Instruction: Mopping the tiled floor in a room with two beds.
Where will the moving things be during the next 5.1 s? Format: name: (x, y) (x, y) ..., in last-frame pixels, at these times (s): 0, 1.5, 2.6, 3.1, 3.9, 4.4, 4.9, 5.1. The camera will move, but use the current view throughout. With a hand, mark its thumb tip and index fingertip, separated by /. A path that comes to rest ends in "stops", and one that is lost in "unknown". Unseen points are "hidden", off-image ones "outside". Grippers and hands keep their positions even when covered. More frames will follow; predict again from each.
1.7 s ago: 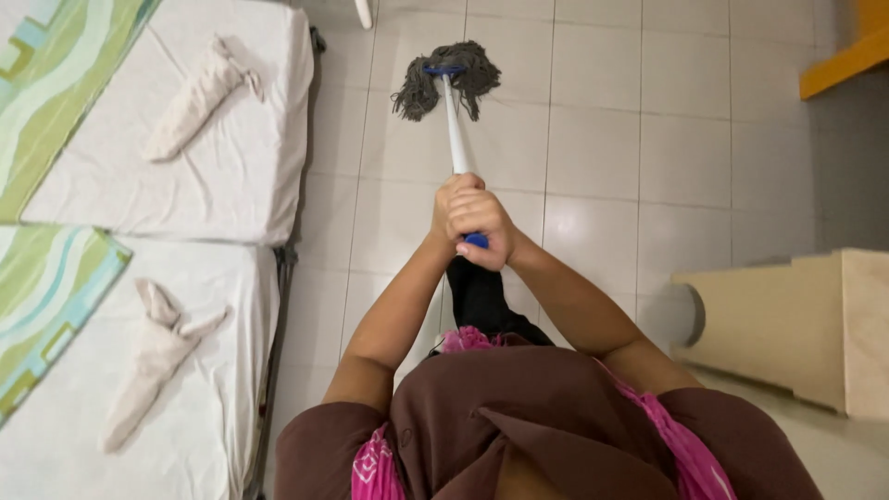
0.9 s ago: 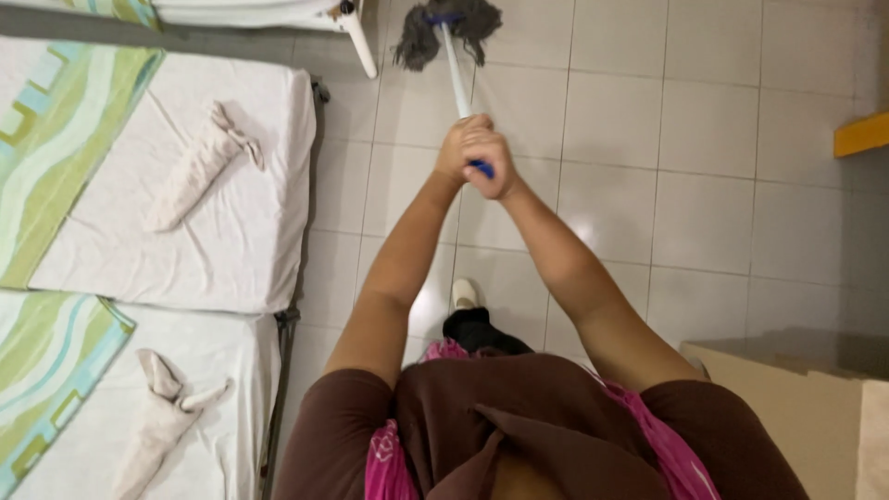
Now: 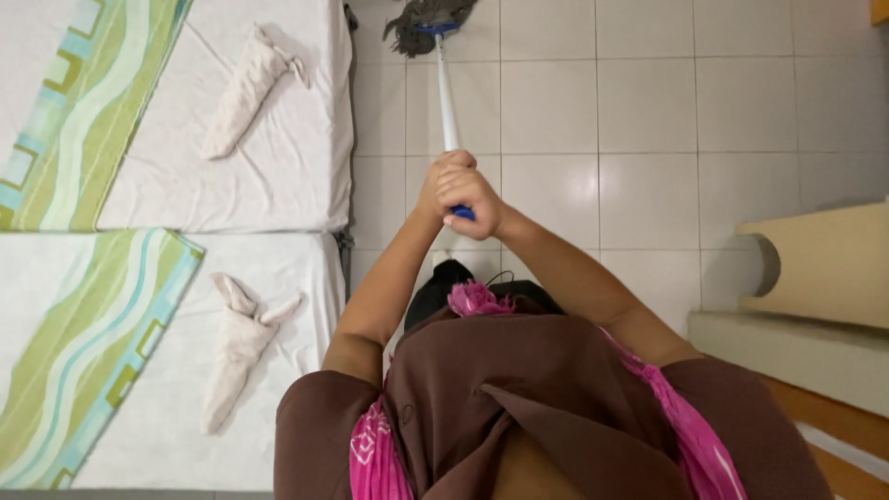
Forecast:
string mop with white handle: (446, 97) outside outside (349, 238) (337, 69) (417, 142) (496, 261) (493, 317)
left hand: (474, 178)/(470, 173) outside outside (415, 281)/(408, 276) (427, 146)/(418, 144) (496, 213)/(485, 207) (555, 327)/(542, 318) (544, 370)/(535, 365)
right hand: (452, 224)/(453, 214) outside outside (378, 353)/(386, 342) (385, 173)/(398, 178) (473, 254)/(479, 254) (538, 380)/(539, 376) (531, 441)/(532, 434)

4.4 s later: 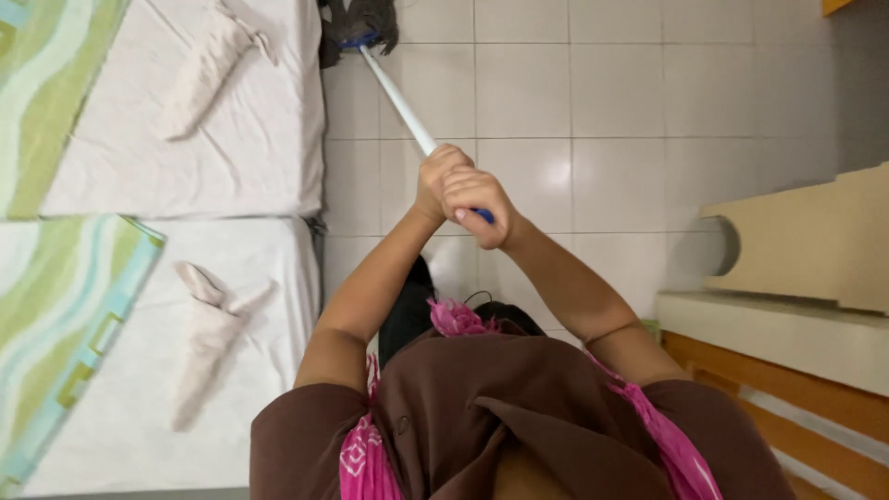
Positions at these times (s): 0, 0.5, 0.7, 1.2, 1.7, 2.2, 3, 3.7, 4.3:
string mop with white handle: (399, 103) (483, 228) (481, 285) (497, 453) outside outside outside outside outside
left hand: (481, 181)/(469, 175) (542, 296)/(529, 287) (531, 340)/(522, 335) (545, 482)/(533, 476) outside outside outside outside outside
right hand: (459, 219)/(465, 219) (527, 347)/(528, 343) (520, 409)/(521, 402) outside outside outside outside outside outside

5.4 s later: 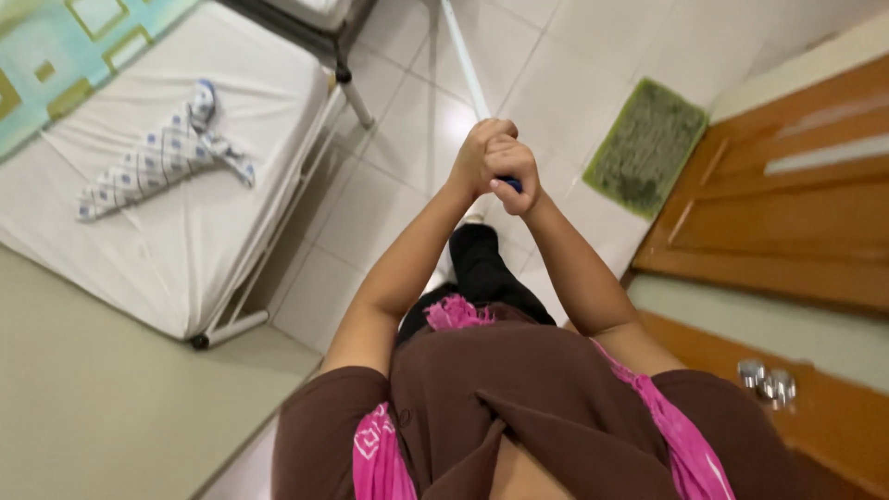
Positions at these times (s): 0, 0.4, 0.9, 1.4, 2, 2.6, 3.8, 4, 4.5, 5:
string mop with white handle: (464, 61) (482, 200) (558, 320) (580, 447) outside (490, 436) outside outside (755, 32) (755, 147)
left hand: (516, 166)/(511, 153) (541, 289)/(534, 278) (600, 392)/(585, 384) outside/(582, 499) outside outside/(495, 492) (633, 106)/(630, 96) (691, 66)/(687, 56) (733, 178)/(728, 156) (694, 263)/(704, 249)
right hand: (491, 192)/(495, 188) (516, 345)/(520, 333) (573, 469)/(575, 462) outside outside outside (622, 96)/(620, 94) (679, 45)/(677, 45) (734, 160)/(728, 163) (711, 254)/(703, 258)

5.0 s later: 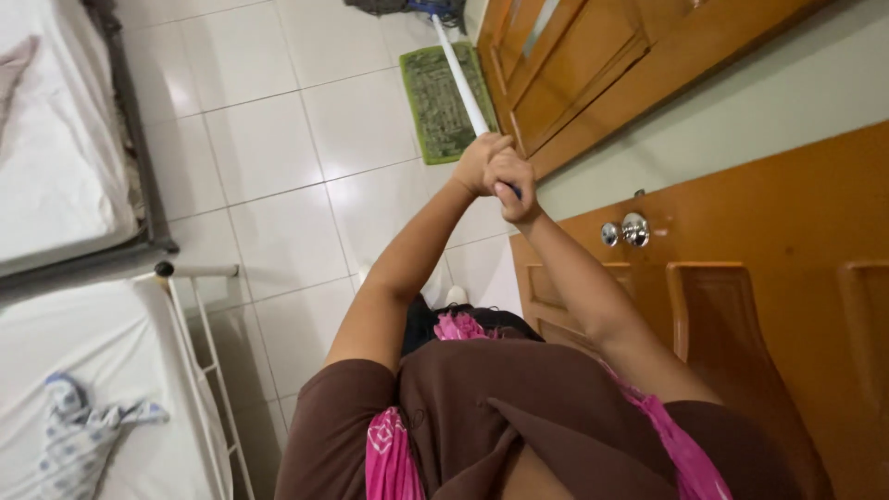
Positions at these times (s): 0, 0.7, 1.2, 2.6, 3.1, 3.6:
string mop with white handle: (460, 78) (383, 224) (412, 378) outside outside outside
left hand: (515, 181)/(510, 166) (450, 296)/(442, 283) (485, 425)/(474, 415) outside outside outside
right hand: (496, 183)/(497, 188) (421, 352)/(425, 346) outside outside outside outside

